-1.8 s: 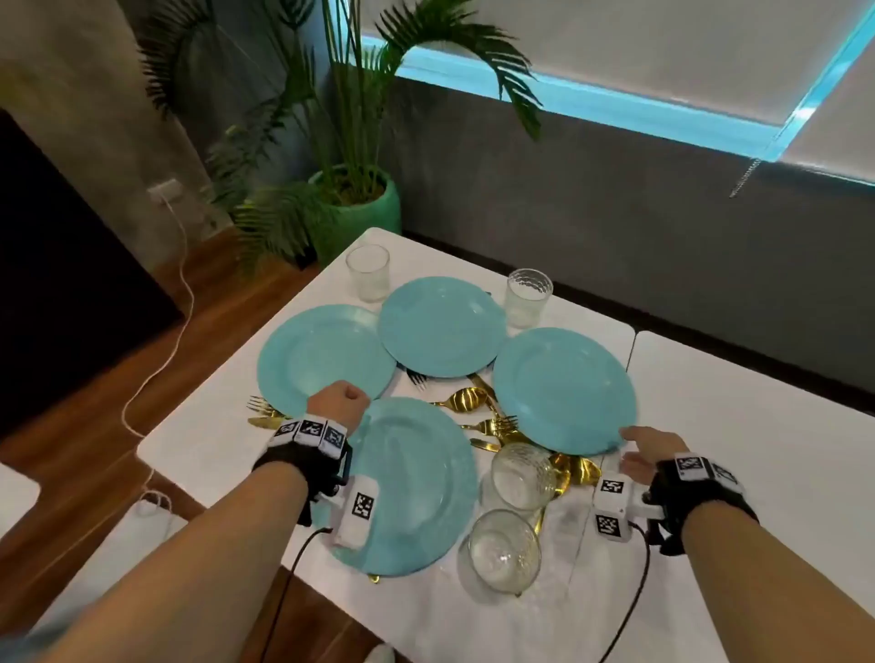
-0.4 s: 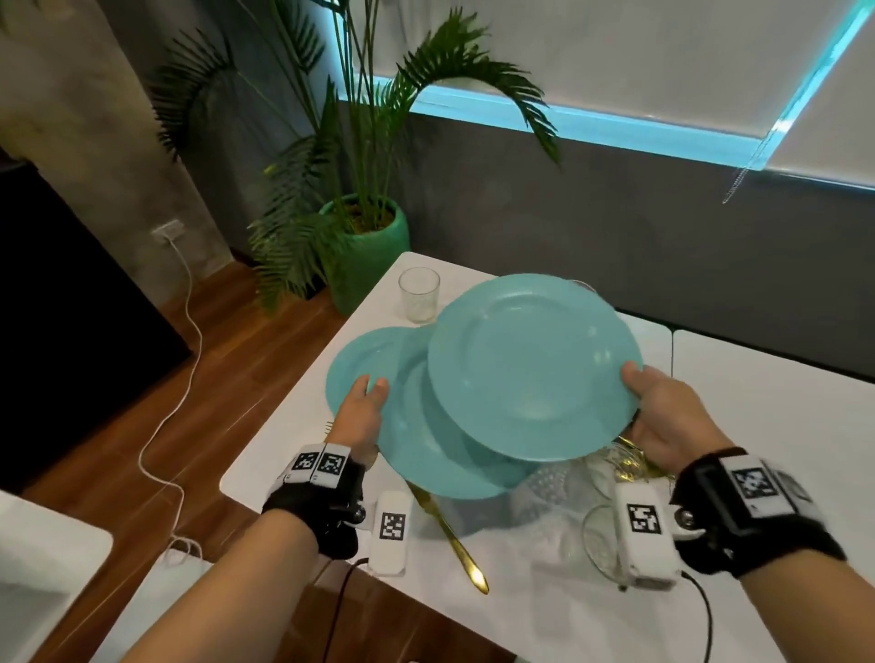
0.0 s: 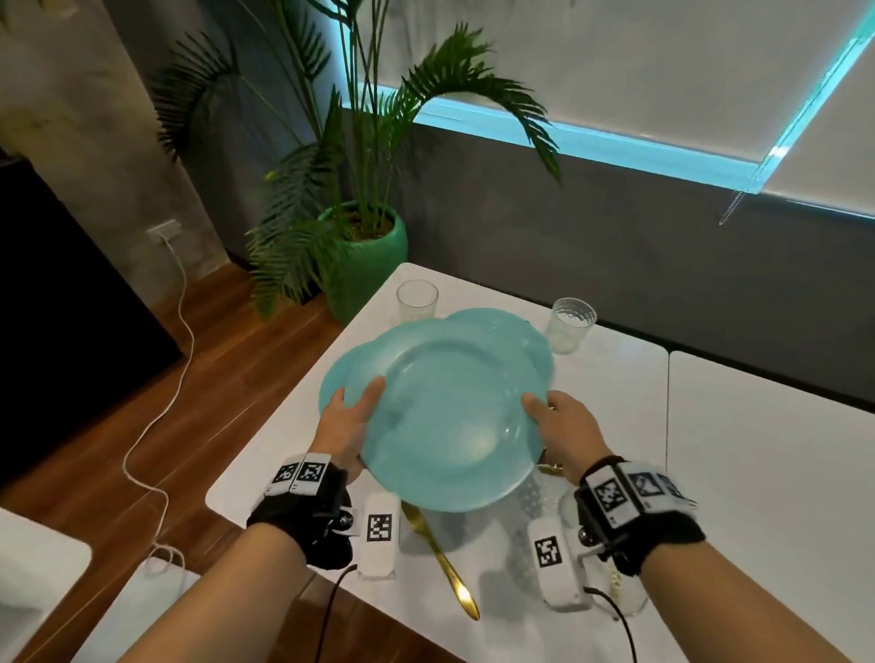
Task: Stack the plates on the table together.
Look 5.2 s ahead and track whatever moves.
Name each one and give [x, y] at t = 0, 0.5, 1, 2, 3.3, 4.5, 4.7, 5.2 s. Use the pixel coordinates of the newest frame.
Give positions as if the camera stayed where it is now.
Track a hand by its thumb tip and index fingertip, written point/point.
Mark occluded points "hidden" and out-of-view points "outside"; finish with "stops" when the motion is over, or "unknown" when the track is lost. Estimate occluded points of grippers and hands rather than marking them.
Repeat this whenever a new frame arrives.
turquoise plate: [448, 417] [383, 381] [365, 377] hidden hidden hidden hidden hidden
turquoise plate: [503, 342] [503, 342] [493, 349] [385, 387] [334, 360] hidden hidden hidden
turquoise plate: [347, 375] hidden hidden hidden [512, 303] [316, 431] [274, 448] [275, 454]
gold knife: [404, 444] [404, 444] [404, 444] [404, 444] [404, 444] [404, 444] [404, 444] [363, 446]
gold fork: [384, 445] [384, 445] [384, 445] [384, 445] [384, 445] [384, 445] [384, 445] [368, 438]
left hand: [377, 377]/[374, 376] [325, 371]/[316, 363] [292, 367]/[293, 365] [292, 379]/[300, 382] [270, 382]/[266, 366] [253, 448]/[232, 432] [214, 474]/[190, 459] [217, 480]/[194, 468]
right hand: [525, 393]/[520, 409] [504, 384]/[520, 380] [522, 372]/[523, 376] [463, 372]/[462, 379] [575, 286]/[564, 300] [422, 409]/[423, 413] [404, 481]/[415, 447] [394, 450]/[400, 449]

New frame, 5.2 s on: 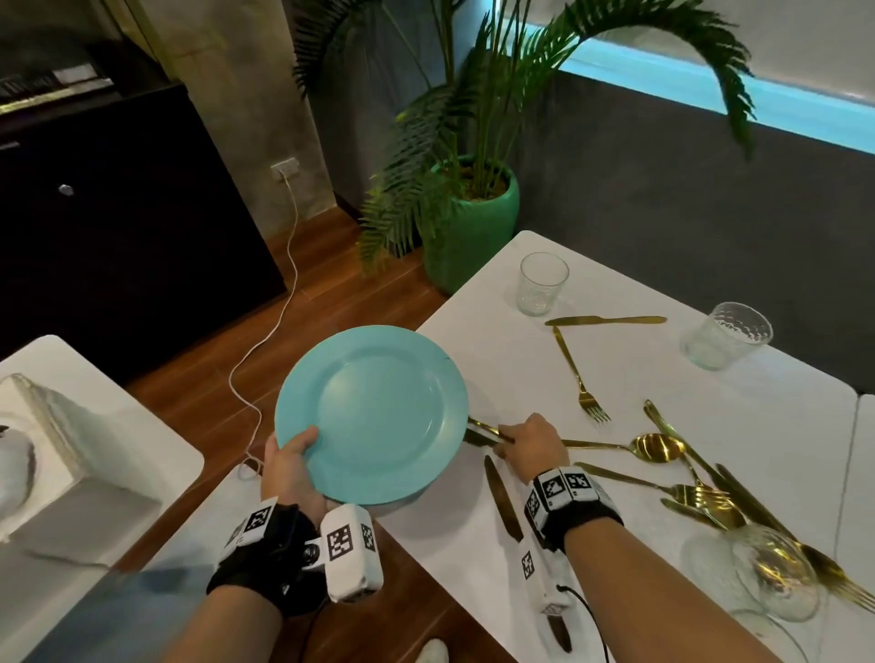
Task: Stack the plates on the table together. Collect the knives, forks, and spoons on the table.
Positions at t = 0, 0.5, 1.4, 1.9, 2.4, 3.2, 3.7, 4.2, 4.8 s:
turquoise plate: [372, 413] [411, 424] [426, 417] stops
gold knife: [484, 440] [535, 430] [568, 456] [587, 469] [576, 457] [567, 465] [564, 479] stops
gold fork: [488, 431] [543, 418] [577, 433] [539, 413] [499, 405] [503, 400] [529, 367] [554, 335] [562, 365]
gold fork: [578, 376] [578, 376] [578, 376] [578, 376] [578, 376] [578, 376] [584, 362] [570, 372] [596, 358]
left hand: [322, 431]/[301, 413] [367, 441]/[345, 430] [398, 440]/[360, 451] [555, 421]/[569, 442] [505, 405]/[521, 420] [511, 402]/[525, 417] [535, 371]/[549, 387] [549, 344]/[551, 363] [564, 375]/[573, 387]
right hand: [496, 439]/[500, 438] [553, 452]/[564, 465] [561, 447]/[594, 477] [537, 442]/[541, 445] [514, 563]/[536, 543] [562, 484]/[598, 498] [587, 373]/[604, 381] [579, 370]/[577, 366] [640, 442]/[641, 453]

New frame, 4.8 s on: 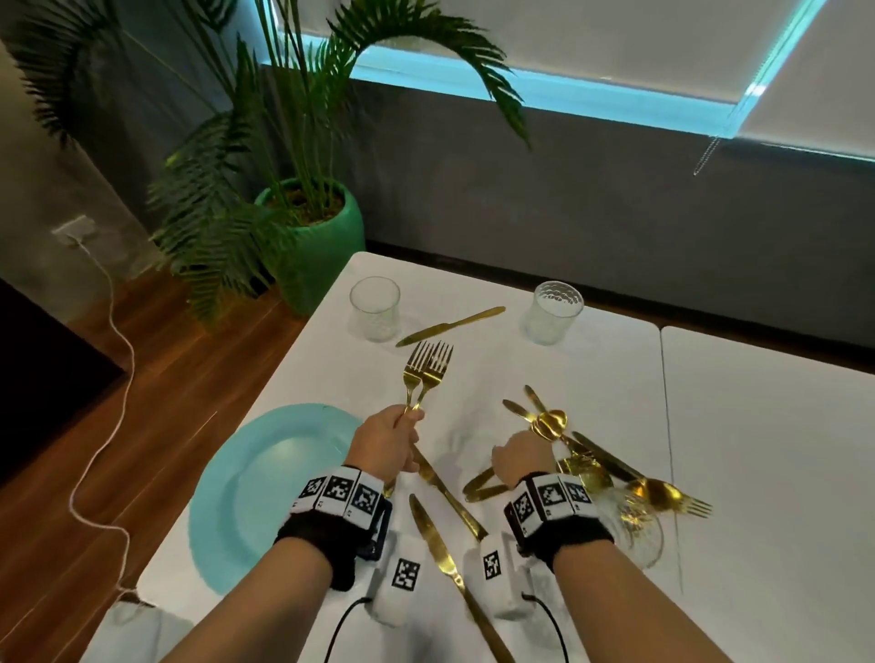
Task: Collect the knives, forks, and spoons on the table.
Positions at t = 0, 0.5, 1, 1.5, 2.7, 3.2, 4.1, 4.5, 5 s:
gold fork: [409, 394] [415, 409] [457, 416] hidden hidden hidden hidden hidden hidden
gold fork: [425, 388] [433, 404] [484, 408] hidden hidden hidden hidden hidden hidden
gold fork: [526, 477] [526, 477] [526, 477] [532, 483] [426, 402] hidden hidden hidden hidden
gold spoon: [530, 440] [504, 440] [476, 440] [435, 428] hidden hidden hidden hidden hidden
gold spoon: [558, 435] [558, 435] [558, 435] [558, 435] [547, 412] [491, 410] hidden hidden hidden
gold spoon: [636, 492] [636, 492] [636, 492] [636, 492] [636, 492] [636, 492] [636, 492] [580, 481] [555, 454]
bunch of gold forks and spoons: hidden hidden hidden [428, 422] [417, 410] [419, 393] [416, 409] [410, 410] [423, 413]
left hand: [411, 406]/[425, 413] [419, 422]/[431, 434] [452, 438]/[465, 457] [428, 440]/[435, 456] [413, 432]/[426, 448] [421, 407]/[429, 428] [411, 422]/[415, 440] [406, 423]/[410, 445] [426, 430]/[434, 447]
right hand: [501, 443]/[507, 449] [497, 445]/[495, 460] [448, 472]/[454, 488] [528, 469]/[522, 473] [547, 431]/[542, 427] [521, 419]/[520, 423] [532, 484]/[530, 480] [514, 477]/[517, 471] [525, 458]/[528, 452]

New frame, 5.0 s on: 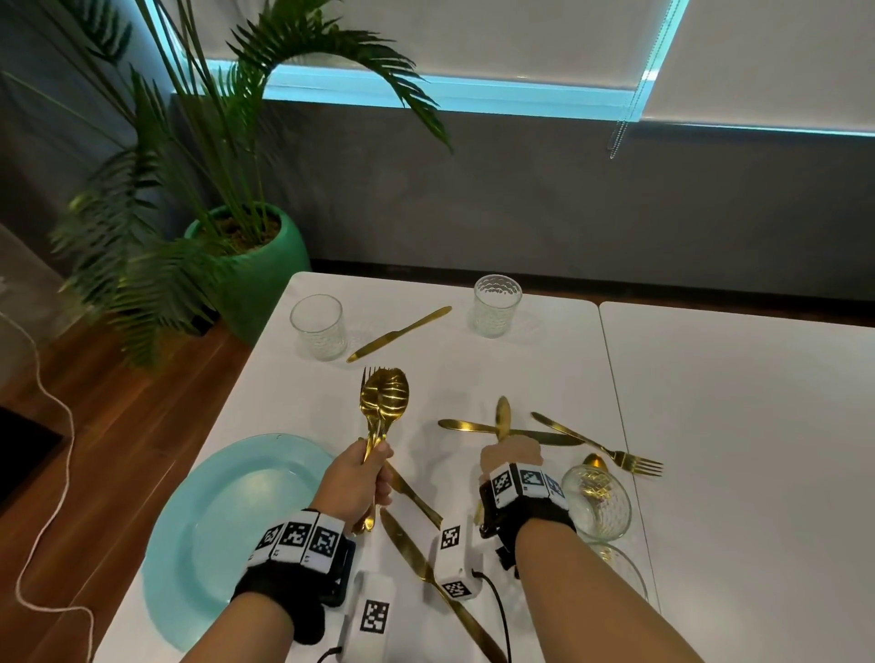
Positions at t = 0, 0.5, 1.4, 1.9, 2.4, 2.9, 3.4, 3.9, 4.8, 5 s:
gold fork: [599, 446] [599, 446] [599, 446] [599, 446] [597, 443] [595, 441] [577, 417] [468, 381] hidden hidden
gold spoon: [502, 440] [446, 411] hidden hidden hidden hidden hidden hidden hidden hidden
gold spoon: [597, 503] [597, 503] [597, 503] [643, 479] [518, 412] hidden hidden hidden hidden hidden
bunch of gold forks and spoons: [377, 424] [414, 414] [497, 419] [504, 412] [522, 395] [466, 386] [469, 376] [466, 395] [328, 408] [332, 405]
left hand: [382, 439]/[393, 455] [413, 420]/[423, 447] [499, 418]/[504, 439] [505, 416]/[511, 433] [526, 394]/[531, 417] [469, 393]/[473, 412] [473, 380]/[475, 392] [470, 395]/[473, 412] [356, 420]/[355, 419] [363, 418]/[361, 414]
right hand: [486, 449]/[490, 443] [426, 446]/[427, 441] [603, 538]/[630, 547] [645, 495]/[649, 498] [515, 436]/[536, 448] [594, 450]/[607, 439] [600, 426]/[599, 417] [484, 390]/[478, 385] [491, 370]/[492, 369] [496, 369]/[495, 371]

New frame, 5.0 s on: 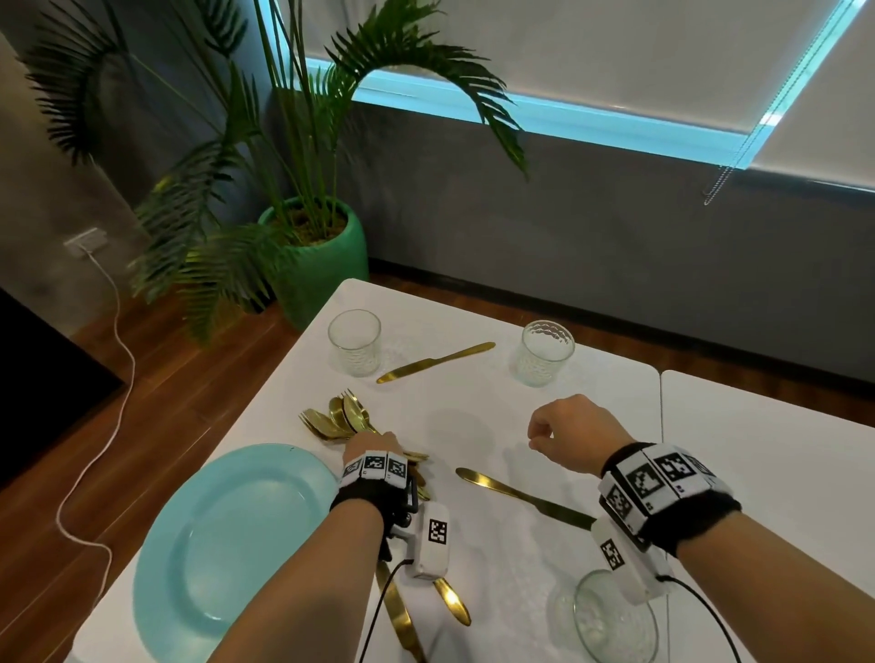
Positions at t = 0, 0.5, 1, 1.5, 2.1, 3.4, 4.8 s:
gold knife: [435, 361] [435, 361] [435, 361] [435, 361] [435, 361] [457, 404] [347, 430]
gold knife: [524, 496] [524, 496] [524, 496] [540, 502] [530, 488] [396, 374] [335, 428]
bunch of gold forks and spoons: [350, 431] [364, 424] [370, 429] [376, 436] stops
left hand: [379, 449]/[379, 443] [403, 431]/[392, 437] [397, 444]/[379, 435] [492, 484]/[499, 484] [482, 483]/[488, 479] [391, 410]/[391, 401] [316, 483]/[332, 479]
right hand: [529, 433]/[528, 433] [527, 441]/[527, 440] [539, 452]/[538, 449] [550, 442]/[550, 443] [569, 427]/[572, 430] [487, 420]/[487, 415] [413, 531]/[422, 523]

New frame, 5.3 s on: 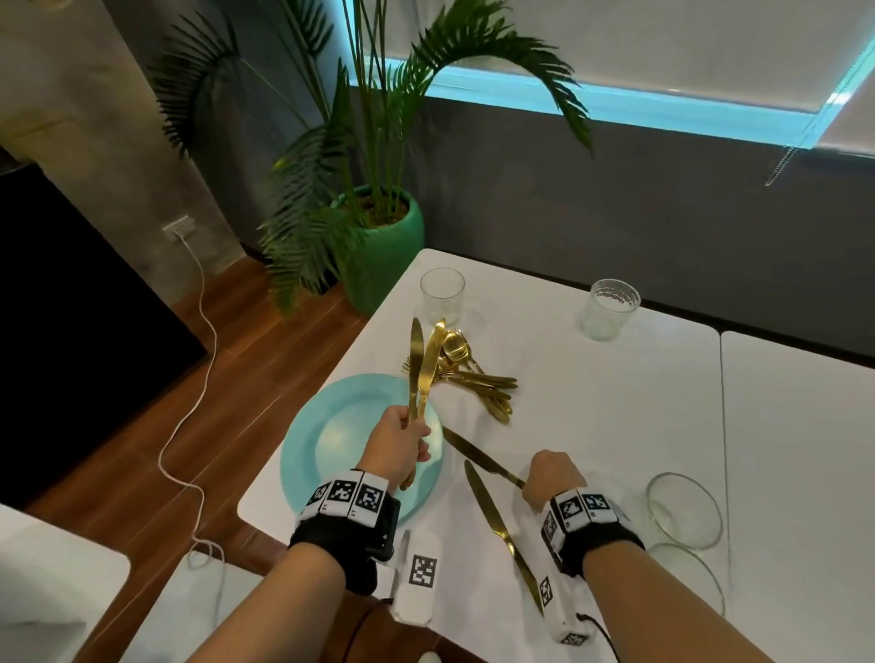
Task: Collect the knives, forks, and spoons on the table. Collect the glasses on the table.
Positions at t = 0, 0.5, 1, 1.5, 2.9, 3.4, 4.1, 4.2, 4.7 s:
gold knife: [505, 535] [505, 535] [505, 535] [503, 512] hidden hidden hidden hidden hidden
gold knife: [492, 465] [488, 415] [464, 422] hidden hidden hidden hidden hidden hidden
gold knife: [427, 380] [466, 401] hidden hidden hidden hidden hidden hidden hidden
gold knife: [414, 383] [452, 401] hidden hidden hidden hidden hidden hidden hidden
bunch of gold knives: hidden hidden [456, 426] [450, 423] [475, 473] [475, 473] [465, 501] stops
clear drinking glass: [681, 581] [681, 581] [681, 581] [681, 581] [681, 581] [681, 581] [681, 581] [681, 581] [646, 579]
left hand: [414, 414]/[421, 414] [471, 436]/[470, 433] [450, 441]/[456, 443] [446, 446]/[450, 437] [457, 513]/[451, 499] [456, 510]/[447, 504] [619, 615]/[599, 516] [647, 657]/[617, 534] [644, 623]/[626, 529]
right hand: [533, 481]/[536, 477] [487, 451]/[485, 455] [472, 491]/[487, 490] [514, 540]/[522, 531] [534, 479]/[537, 486] [549, 472]/[551, 478] [738, 554]/[755, 528] [711, 576]/[726, 524] [654, 552]/[665, 478]

